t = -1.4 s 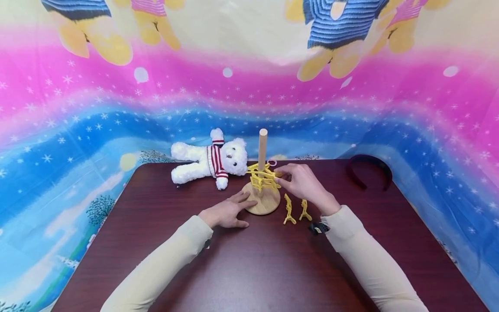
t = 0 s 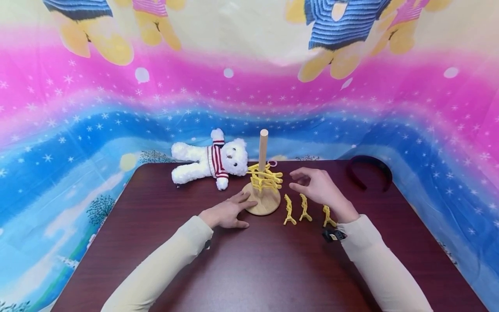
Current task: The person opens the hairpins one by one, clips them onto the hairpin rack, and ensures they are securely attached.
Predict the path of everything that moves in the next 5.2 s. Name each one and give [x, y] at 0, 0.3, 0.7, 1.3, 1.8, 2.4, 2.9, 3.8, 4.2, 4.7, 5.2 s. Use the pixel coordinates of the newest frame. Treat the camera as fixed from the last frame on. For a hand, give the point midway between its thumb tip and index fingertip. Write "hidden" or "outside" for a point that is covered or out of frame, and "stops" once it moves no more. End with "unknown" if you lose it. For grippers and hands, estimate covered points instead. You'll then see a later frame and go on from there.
yellow hair clip: [327, 212] [327, 212] [327, 212] [327, 212] [327, 212] [325, 210] [324, 208] [322, 207] [323, 205] [323, 197] [318, 188]
right hand: [292, 181] [298, 186] [306, 192] [318, 201] [326, 210] [329, 218] [330, 219] [332, 224] [335, 218] [335, 205] [330, 197]

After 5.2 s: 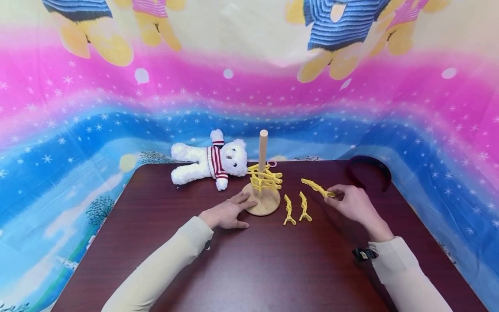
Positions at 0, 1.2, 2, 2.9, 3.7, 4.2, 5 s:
yellow hair clip: [317, 188] [302, 175] [290, 171] [270, 165] [264, 166] stops
right hand: [329, 197] [315, 184] [301, 181] [281, 171] [277, 170] [277, 171] [287, 173]

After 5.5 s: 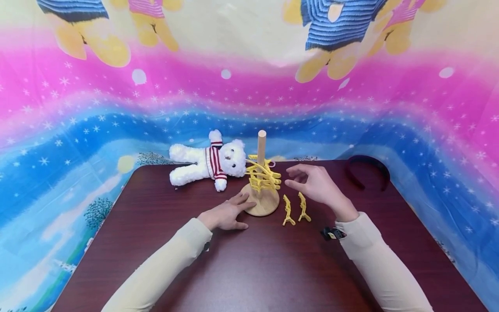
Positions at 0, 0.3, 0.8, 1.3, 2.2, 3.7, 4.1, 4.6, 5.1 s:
right hand: [288, 178] [280, 178] [276, 178] [277, 173] [278, 169] [297, 188] [303, 198] [307, 207] [307, 216]

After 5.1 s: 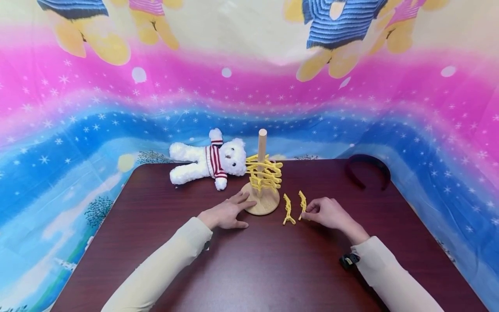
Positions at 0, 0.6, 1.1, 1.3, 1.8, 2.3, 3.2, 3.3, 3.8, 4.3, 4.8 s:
yellow hair clip: [303, 205] [302, 202] [305, 201] [305, 201] [305, 199] [306, 195] [305, 178] [305, 176] [301, 167] [294, 161] [283, 159]
right hand: [307, 215] [307, 217] [313, 215] [313, 215] [316, 211] [320, 203] [318, 186] [318, 184] [315, 176] [309, 172] [297, 169]

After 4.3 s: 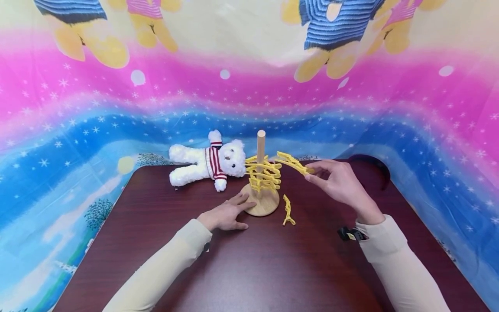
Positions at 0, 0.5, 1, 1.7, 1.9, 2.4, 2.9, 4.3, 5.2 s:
yellow hair clip: [293, 162] [282, 160] [272, 158] [265, 155] stops
right hand: [308, 173] [296, 170] [286, 166] [279, 162] [278, 161] [278, 161] [281, 159] [293, 169] [296, 195]

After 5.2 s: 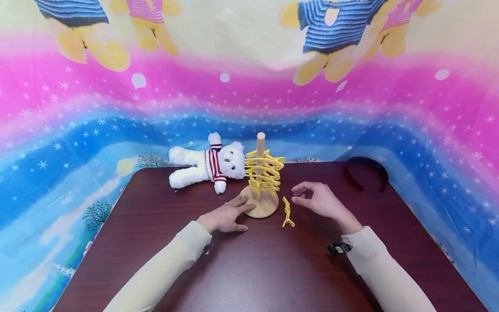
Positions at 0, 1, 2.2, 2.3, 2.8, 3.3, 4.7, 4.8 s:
yellow hair clip: [288, 212] [287, 212] [289, 206] [289, 206] [290, 205] [295, 199] [301, 161] [301, 160]
right hand: [295, 197] [293, 222] [298, 220] [298, 220] [301, 220] [306, 206] [316, 168] [315, 166]

